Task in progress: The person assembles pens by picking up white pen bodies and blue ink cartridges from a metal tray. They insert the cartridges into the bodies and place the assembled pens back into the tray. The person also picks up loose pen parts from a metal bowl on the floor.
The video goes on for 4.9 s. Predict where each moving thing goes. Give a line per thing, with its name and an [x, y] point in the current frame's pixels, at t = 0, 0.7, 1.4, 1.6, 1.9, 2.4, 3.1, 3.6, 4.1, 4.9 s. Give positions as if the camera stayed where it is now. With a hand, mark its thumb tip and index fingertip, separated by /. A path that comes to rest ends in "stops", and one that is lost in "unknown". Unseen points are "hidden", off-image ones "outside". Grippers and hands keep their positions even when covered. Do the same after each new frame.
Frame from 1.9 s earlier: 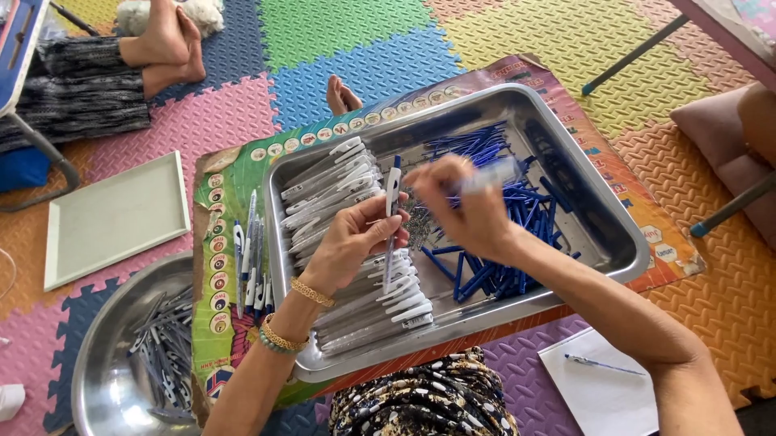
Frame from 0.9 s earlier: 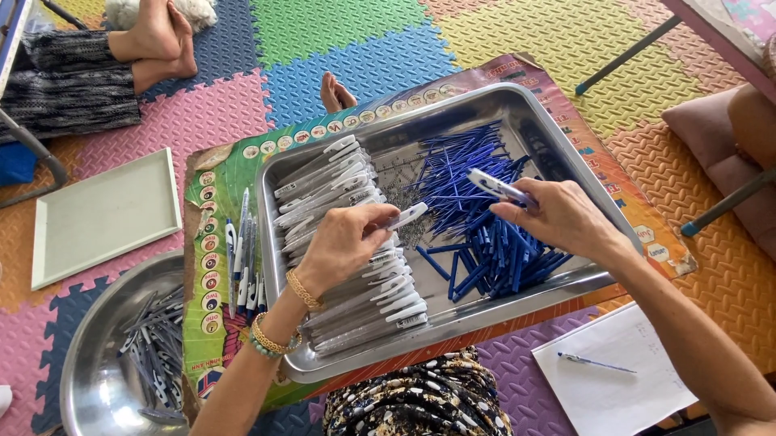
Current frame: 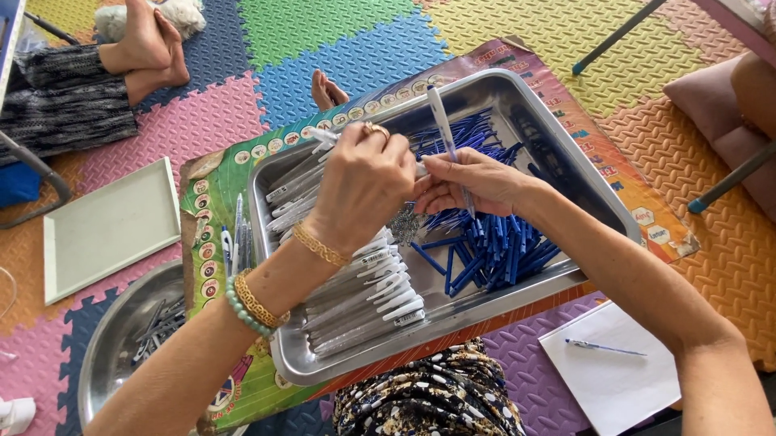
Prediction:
white and blue pen: [452, 155] [454, 147] [469, 125] [471, 121] [467, 126] [431, 172] [411, 199] [430, 173] [495, 135] [513, 112]
white pen body: [370, 151] [344, 176] hidden hidden hidden [375, 246] [360, 228] [334, 216] [310, 196] [385, 192]
left hand: [394, 160]/[397, 160] [363, 185]/[375, 185] [396, 263]/[395, 274] [402, 275]/[401, 277] [410, 276]/[413, 280] [391, 245]/[382, 245] [364, 232]/[363, 222] [338, 220]/[343, 209] [320, 197]/[321, 185] [404, 212]/[398, 197]
right hand: [426, 164]/[412, 188] [424, 163]/[404, 178] [443, 136]/[437, 166] [443, 132]/[436, 163] [441, 135]/[436, 165] [419, 200]/[425, 218] [406, 241]/[400, 227] [433, 215]/[427, 200] [491, 165]/[489, 148] [506, 144]/[507, 135]

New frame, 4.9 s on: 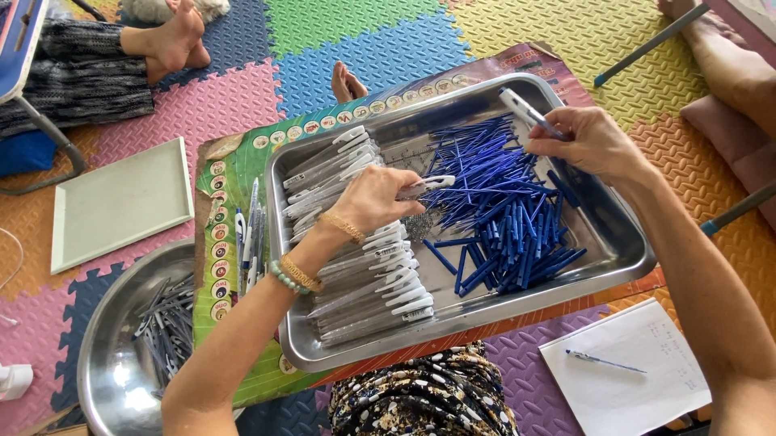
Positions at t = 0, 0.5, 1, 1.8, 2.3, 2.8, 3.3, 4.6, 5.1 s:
white and blue pen: [541, 121] [544, 114] [495, 132] [477, 148] [494, 149] [485, 157] [452, 187] [532, 56] [529, 153]
white pen body: [406, 190] [350, 237] [333, 230] hidden hidden hidden hidden hidden hidden
white pen body: hidden hidden hidden hidden hidden [315, 234] [378, 237] [385, 265] [385, 265]
left hand: [424, 211]/[419, 196] [364, 243]/[367, 222] [328, 237]/[300, 215] [320, 261]/[318, 236] [234, 256]/[240, 255] [306, 241]/[311, 204] [375, 243]/[379, 213] [392, 260]/[403, 229] [394, 260]/[409, 234]
right hand: [531, 152]/[533, 144] [526, 115]/[526, 124] [483, 138]/[482, 155] [469, 160]/[467, 182] [481, 141]/[486, 189] [426, 195]/[425, 180] [390, 220]/[389, 208] [512, 85]/[507, 105] [521, 172]/[519, 174]

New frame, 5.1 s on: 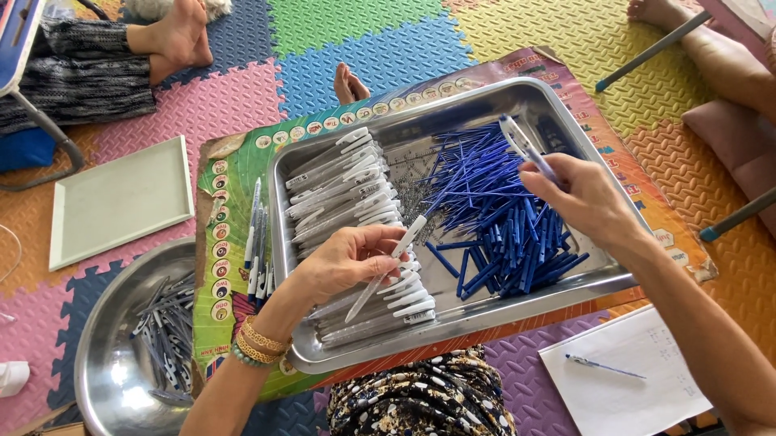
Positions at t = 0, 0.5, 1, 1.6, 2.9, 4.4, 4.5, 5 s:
white and blue pen: [533, 157] [520, 96] [508, 105] [488, 127] [477, 130] [420, 145] [407, 164] [433, 188]
white pen body: [387, 268] [376, 216] [385, 198] [350, 287] [367, 304] stops
white pen body: hidden hidden hidden hidden [223, 228] [365, 239] stops
left hand: [397, 264]/[412, 237] [380, 213]/[395, 211] [385, 211]/[406, 172] [339, 290]/[330, 272] [214, 234]/[213, 231] [371, 242]/[375, 213] [371, 244]/[375, 218] [372, 249]/[376, 221]
right hand: [525, 177]/[523, 178] [501, 118]/[496, 138] [500, 133]/[506, 124] [500, 146]/[503, 137] [480, 154]/[476, 173] [436, 152]/[405, 193] [417, 166]/[394, 186] [382, 213]/[388, 205]

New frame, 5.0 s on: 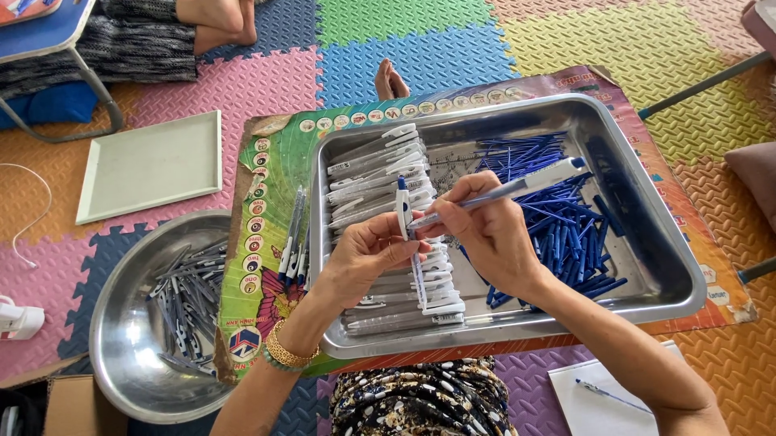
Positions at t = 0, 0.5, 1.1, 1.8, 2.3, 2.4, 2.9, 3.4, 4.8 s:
white and blue pen: [500, 193] [496, 212] [481, 154] [575, 132] [552, 160] [520, 172] [549, 171] [552, 179] [560, 166]
white pen body: [411, 240] [410, 242] [419, 257] [413, 277] [436, 212] [437, 188] [396, 140] [412, 254] hidden
left hand: [418, 246]/[424, 218] [420, 247]/[421, 216] [428, 257]/[439, 225] [427, 272]/[440, 227] [441, 214]/[458, 211] [466, 201]/[474, 199] [422, 159]/[429, 157] [407, 264]/[417, 257] [293, 242]/[285, 218]
right hand: [444, 210]/[448, 203] [435, 222]/[444, 214] [461, 181]/[443, 175] [549, 149]/[553, 160] [524, 174]/[511, 192] [486, 178]/[471, 201] [514, 183]/[506, 193] [543, 181]/[541, 174] [554, 171]/[551, 159]

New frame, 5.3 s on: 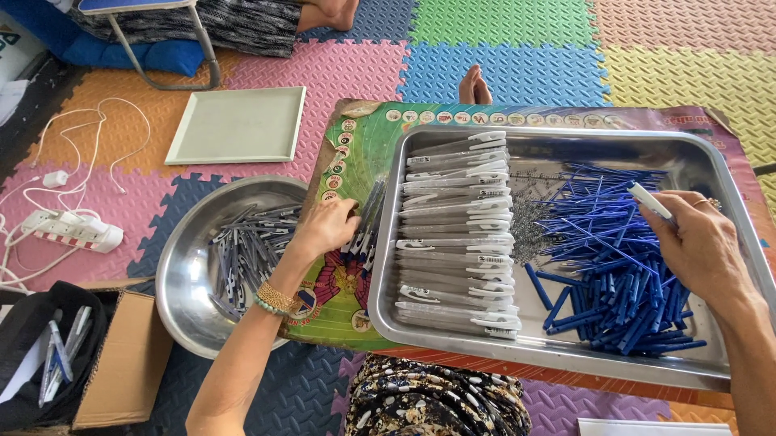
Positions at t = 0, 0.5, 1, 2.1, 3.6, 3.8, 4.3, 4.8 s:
white and blue pen: [657, 207] [664, 207] [508, 258] [571, 247] [633, 281] [596, 216] outside [772, 201]
white pen body: hidden [356, 201] [461, 246] [465, 248] [479, 261] [489, 271] [496, 306] [542, 260]
left hand: [358, 223]/[356, 213] [347, 234]/[350, 227] [444, 228]/[463, 214] [470, 244]/[479, 217] [496, 264]/[498, 235] [508, 278]/[520, 245] [515, 312]/[539, 248] [556, 272]/[568, 247]
right hand: [644, 212]/[651, 199] [644, 212]/[638, 199] [476, 282]/[461, 313] [535, 254]/[505, 271] [522, 245]/[525, 253] [544, 225]/[527, 224] [730, 158]/[708, 169] [713, 215]/[700, 220]

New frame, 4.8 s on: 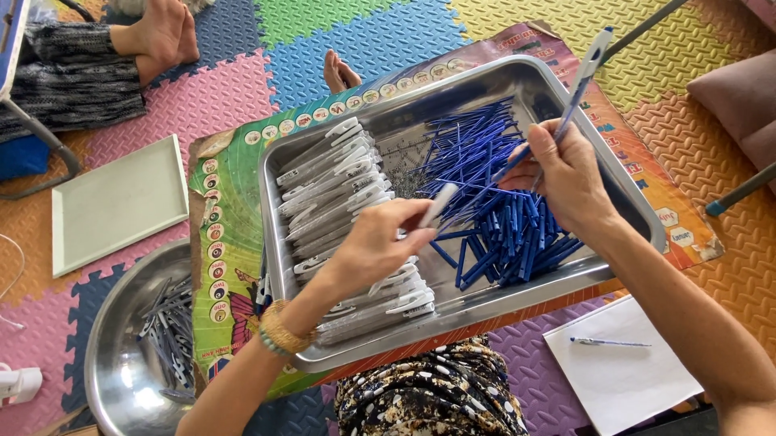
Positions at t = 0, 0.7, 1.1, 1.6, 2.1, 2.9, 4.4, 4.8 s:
white and blue pen: [576, 97] [576, 129] [571, 143] [568, 152] [566, 151] [572, 148] [471, 183] [457, 205]
white pen body: [420, 230] [444, 194] [378, 162] [359, 171] [368, 297] hidden hidden hidden
left hand: [434, 236]/[438, 207] [455, 199]/[462, 176] [395, 176]/[395, 169] [381, 189]/[377, 182] [378, 298]/[378, 272] [271, 271]/[267, 259] [364, 252]/[364, 211] [375, 255]/[378, 221]
right hand: [539, 128]/[534, 135] [557, 160]/[545, 165] [560, 164]/[548, 156] [560, 168]/[549, 160] [556, 169]/[544, 164] [556, 167]/[547, 162] [437, 208]/[410, 231] [383, 238]/[386, 226]

